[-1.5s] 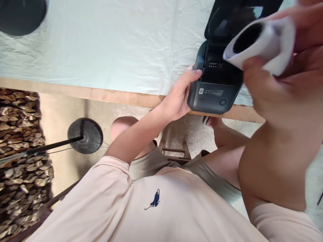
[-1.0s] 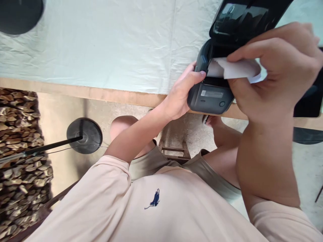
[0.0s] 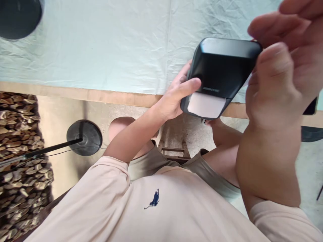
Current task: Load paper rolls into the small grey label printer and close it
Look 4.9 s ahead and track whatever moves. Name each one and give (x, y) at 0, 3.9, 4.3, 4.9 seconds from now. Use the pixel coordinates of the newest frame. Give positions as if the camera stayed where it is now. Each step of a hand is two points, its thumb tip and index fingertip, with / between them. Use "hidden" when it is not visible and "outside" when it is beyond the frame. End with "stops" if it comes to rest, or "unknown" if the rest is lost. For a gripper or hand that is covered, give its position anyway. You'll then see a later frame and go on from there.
thin white paper roll with wide black core: (207, 104) (264, 67) stops
thick white paper roll with narrow core: hidden hidden (302, 62) outside
left hand: (203, 75)/(208, 61) (196, 65)/(215, 69) (202, 68)/(218, 63) (207, 70)/(214, 66)

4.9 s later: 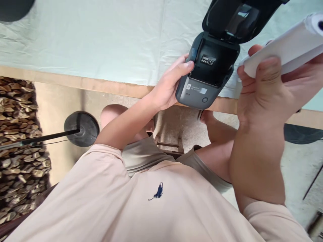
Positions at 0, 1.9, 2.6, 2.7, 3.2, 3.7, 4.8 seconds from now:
small grey label printer: (207, 71) (205, 69) (202, 69) (204, 68) (207, 70) (202, 74) (178, 53)
thick white paper roll with narrow core: (284, 48) (197, 90) (188, 89) (193, 86) (195, 88) (200, 72) (222, 52)
left hand: (193, 62)/(198, 58) (198, 83)/(199, 61) (189, 60)/(202, 59) (183, 56)/(195, 61) (181, 50)/(193, 65) (192, 63)/(198, 66) (159, 37)/(180, 37)
right hand: (263, 72)/outside (267, 28)/outside (199, 73)/(231, 31) (216, 65)/(235, 26) (202, 89)/(240, 3) (213, 74)/(212, 60) (208, 69)/(220, 47)

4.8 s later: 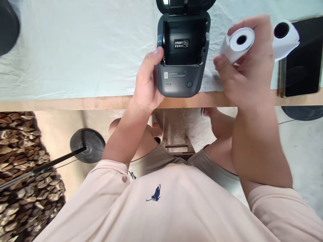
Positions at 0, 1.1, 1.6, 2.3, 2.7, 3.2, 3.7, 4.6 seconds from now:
small grey label printer: (183, 55) (185, 55) (186, 54) (186, 55) (188, 55) (192, 60) (192, 60) (190, 64)
thin white paper roll with wide black core: (283, 39) hidden (284, 23) (274, 26) (248, 35) (202, 51) (193, 63) (180, 94)
thick white paper roll with narrow core: (236, 46) (221, 51) stops
left hand: (161, 42)/(183, 37) (168, 40)/(189, 29) (169, 35)/(192, 33) (166, 30)/(192, 32) (172, 40)/(187, 32) (173, 56)/(189, 36) (187, 71)/(188, 50) (168, 63)/(188, 55)

